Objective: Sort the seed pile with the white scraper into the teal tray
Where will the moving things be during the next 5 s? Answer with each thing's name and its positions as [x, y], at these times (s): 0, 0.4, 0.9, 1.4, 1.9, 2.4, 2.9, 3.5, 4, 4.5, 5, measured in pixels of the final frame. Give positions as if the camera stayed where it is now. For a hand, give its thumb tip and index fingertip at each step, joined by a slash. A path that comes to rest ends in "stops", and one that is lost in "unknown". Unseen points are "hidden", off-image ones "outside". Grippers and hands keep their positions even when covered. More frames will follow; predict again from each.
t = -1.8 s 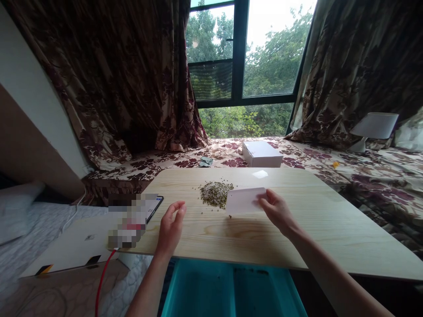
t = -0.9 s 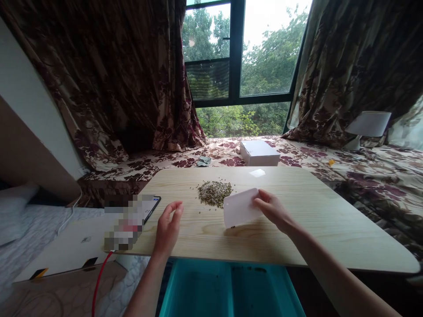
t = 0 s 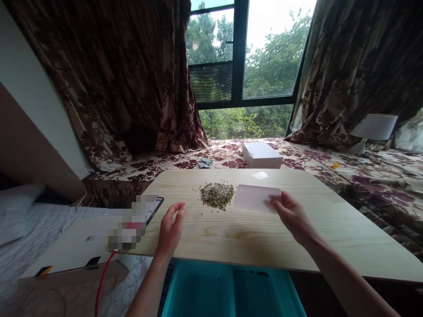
white plastic scraper: [256, 199] [243, 196] [243, 198] [242, 199] [243, 201] [240, 201] [245, 202] [231, 203] [234, 214] [255, 234] [255, 192]
right hand: [269, 201]/[267, 198] [253, 196]/[253, 196] [254, 197]/[254, 197] [253, 198]/[254, 198] [255, 199]/[254, 199] [252, 200]/[252, 200] [257, 201]/[256, 201] [244, 200]/[241, 199] [247, 206]/[242, 204] [266, 218]/[265, 219] [264, 191]/[264, 189]

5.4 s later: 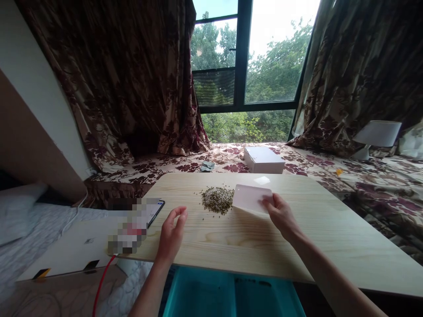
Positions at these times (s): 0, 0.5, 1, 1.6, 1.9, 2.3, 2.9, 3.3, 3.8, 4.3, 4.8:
white plastic scraper: [252, 199] [251, 201] [247, 200] [257, 206] [252, 204] stops
right hand: [262, 199]/[261, 197] [262, 201]/[261, 199] [258, 200]/[257, 200] [269, 206]/[267, 204] [265, 204]/[263, 202] stops

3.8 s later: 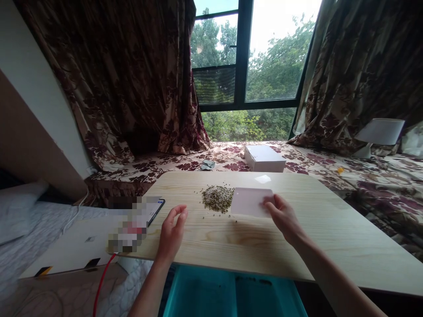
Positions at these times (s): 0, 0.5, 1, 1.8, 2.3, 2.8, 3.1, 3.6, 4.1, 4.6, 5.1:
white plastic scraper: [251, 202] [252, 202] [252, 204] [246, 209] [227, 211] [229, 225] [246, 250] [261, 193] [256, 191] [254, 197] [257, 200]
right hand: [264, 202]/[262, 200] [264, 201]/[262, 201] [264, 204]/[263, 203] [258, 207]/[257, 207] [244, 210]/[241, 208] [248, 220]/[247, 218] [262, 234]/[260, 232] [271, 195]/[271, 192] [264, 191]/[265, 189] [264, 199]/[264, 198] [268, 201]/[268, 200]

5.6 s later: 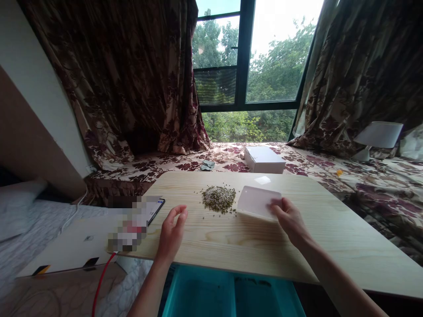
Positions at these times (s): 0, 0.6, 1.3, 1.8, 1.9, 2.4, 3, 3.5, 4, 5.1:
white plastic scraper: [258, 203] [257, 206] [257, 205] [257, 199] [259, 197] [259, 198] [254, 206] [252, 208] [245, 211] [237, 227]
right hand: [269, 204]/[269, 202] [267, 206]/[266, 204] [270, 206]/[269, 203] [267, 200]/[268, 198] [266, 198]/[268, 197] [268, 200]/[272, 203] [265, 205]/[266, 204] [264, 206]/[264, 205] [259, 208]/[259, 208] [254, 220]/[255, 220]

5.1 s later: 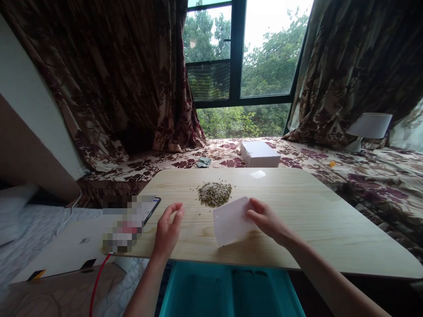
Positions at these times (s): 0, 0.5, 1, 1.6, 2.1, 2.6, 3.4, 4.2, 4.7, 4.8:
white plastic scraper: [233, 221] [257, 199] [250, 195] [248, 195] [251, 199] [245, 195] [241, 196] [237, 198] [236, 202] [230, 205]
right hand: [249, 213]/[250, 213] [271, 200]/[269, 198] [262, 195]/[261, 193] [261, 194]/[259, 193] [264, 198]/[263, 197] [258, 194]/[258, 195] [253, 194]/[254, 194] [251, 196]/[251, 196] [250, 200]/[248, 198] [244, 201]/[243, 199]

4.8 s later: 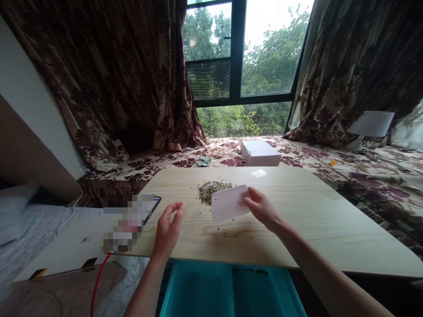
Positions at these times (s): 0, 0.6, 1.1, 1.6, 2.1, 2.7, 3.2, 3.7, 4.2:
white plastic scraper: [231, 203] [228, 206] [238, 232] [267, 208] [249, 198] [253, 201] [251, 203] [247, 204] [250, 214]
right hand: [245, 200]/[244, 198] [243, 200]/[243, 199] [252, 236]/[253, 232] [277, 212]/[282, 208] [260, 197]/[259, 192] [265, 199]/[263, 193] [265, 200]/[262, 194] [260, 201]/[258, 196] [264, 208]/[260, 204]

